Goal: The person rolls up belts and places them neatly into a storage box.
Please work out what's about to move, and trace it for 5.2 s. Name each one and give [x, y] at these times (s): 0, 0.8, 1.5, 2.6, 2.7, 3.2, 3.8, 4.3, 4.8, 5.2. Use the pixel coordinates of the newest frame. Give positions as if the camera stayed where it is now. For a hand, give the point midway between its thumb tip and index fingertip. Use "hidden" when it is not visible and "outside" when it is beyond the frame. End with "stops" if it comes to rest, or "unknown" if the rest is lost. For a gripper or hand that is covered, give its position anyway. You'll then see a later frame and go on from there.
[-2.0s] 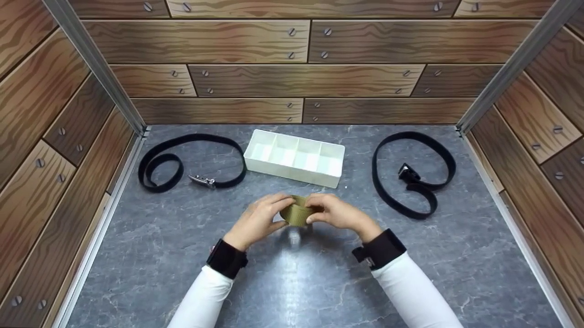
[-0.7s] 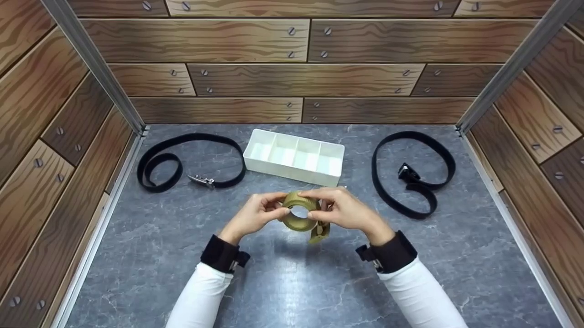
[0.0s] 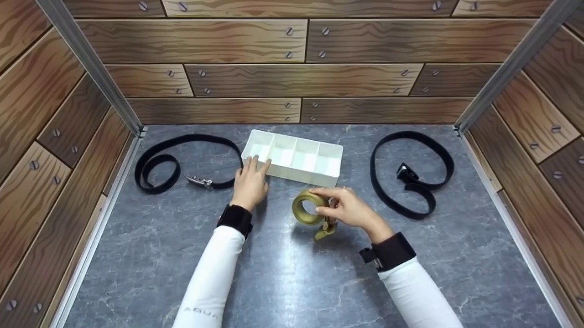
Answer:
olive-gold belt: [311, 210] [326, 174] [336, 157] [332, 164] [332, 164] [332, 154] stops
white divided storage box: [292, 158] [297, 165] [299, 172] [300, 172] [300, 172] [300, 172] [299, 163] [297, 158] stops
black belt with dark buckle: [411, 169] [411, 169] [411, 169] [411, 169] [411, 169] [411, 169] [411, 169] [410, 169] [386, 164] [364, 167]
left hand: [277, 177] [285, 189] [288, 196] [288, 197] [288, 197] [288, 196] [286, 187] [286, 182] [302, 208] [311, 221]
right hand: [321, 204] [338, 171] [345, 159] [341, 167] [341, 167] [342, 176] [368, 188] [386, 202] [345, 218] [320, 225]

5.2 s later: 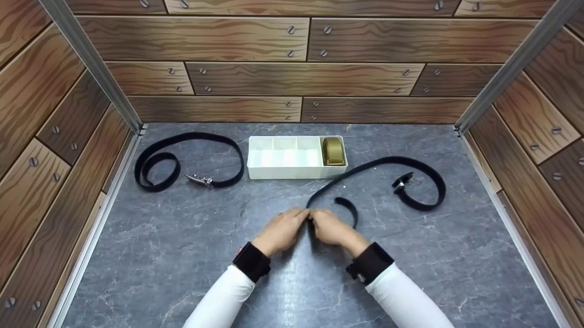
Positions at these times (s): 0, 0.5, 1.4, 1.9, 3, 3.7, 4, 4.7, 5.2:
black belt with dark buckle: [365, 167] [357, 171] [328, 180] [325, 182] [329, 178] stops
left hand: [312, 220] [309, 238] [256, 234] [257, 238] [283, 231] [262, 222] [271, 221] stops
right hand: [320, 224] [358, 206] [418, 206] [418, 203] [304, 228] [291, 228] unknown

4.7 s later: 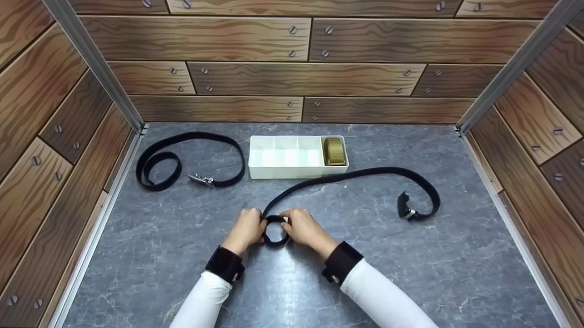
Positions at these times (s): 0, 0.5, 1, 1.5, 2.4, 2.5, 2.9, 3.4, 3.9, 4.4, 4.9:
left hand: [274, 224] [274, 222] [274, 224] [276, 224] [277, 215] [278, 215] [282, 213] stops
right hand: [289, 221] [287, 220] [286, 217] [286, 224] [295, 219] [298, 216] [297, 217] [297, 222] [297, 219] [300, 223] [301, 218]

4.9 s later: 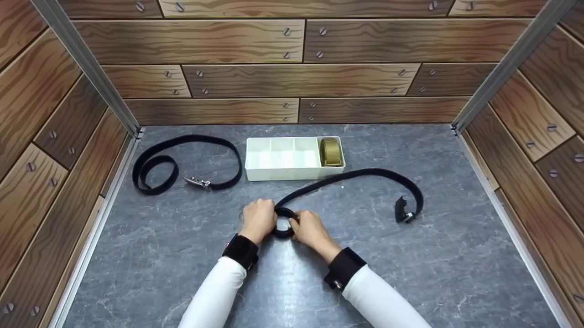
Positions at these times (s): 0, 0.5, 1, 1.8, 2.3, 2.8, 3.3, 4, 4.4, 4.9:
black belt with dark buckle: [326, 181] [324, 183] [319, 183] [322, 187] [317, 183] [317, 181] [315, 184] [309, 184] [307, 185] [304, 186]
left hand: [280, 215] [284, 216] [273, 218] [269, 221] [274, 221] [276, 223] [277, 220] [280, 218] stops
right hand: [299, 219] [297, 219] [366, 202] [405, 195] [339, 207] [292, 222] [294, 218] [297, 222] stops

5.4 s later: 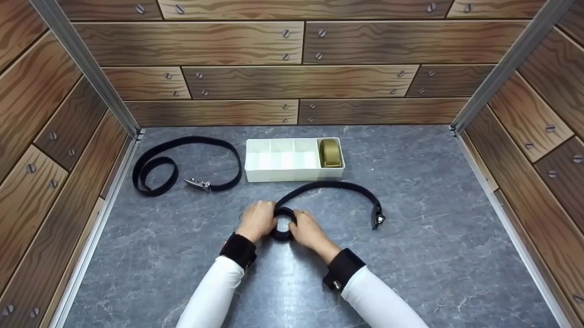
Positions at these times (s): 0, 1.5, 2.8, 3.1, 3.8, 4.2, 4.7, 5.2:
black belt with dark buckle: [301, 190] [293, 209] [290, 213] [289, 214] [287, 211] [289, 210] [290, 211] [292, 214]
right hand: [299, 219] [297, 220] [298, 218] [310, 210] [340, 211] [334, 209] [302, 216] [304, 216]

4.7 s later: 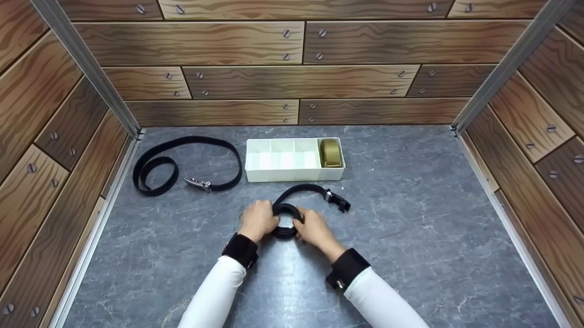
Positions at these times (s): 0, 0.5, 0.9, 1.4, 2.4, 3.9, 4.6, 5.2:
black belt with dark buckle: [290, 210] [292, 214] [292, 217] [293, 219] [294, 224] [290, 230] [292, 223] [291, 216]
left hand: [282, 217] [287, 218] [289, 218] [290, 217] [292, 220] [293, 222] [305, 210] [296, 203]
right hand: [302, 216] [304, 216] [305, 218] [307, 221] [310, 225] [314, 224] [307, 218] [301, 205]

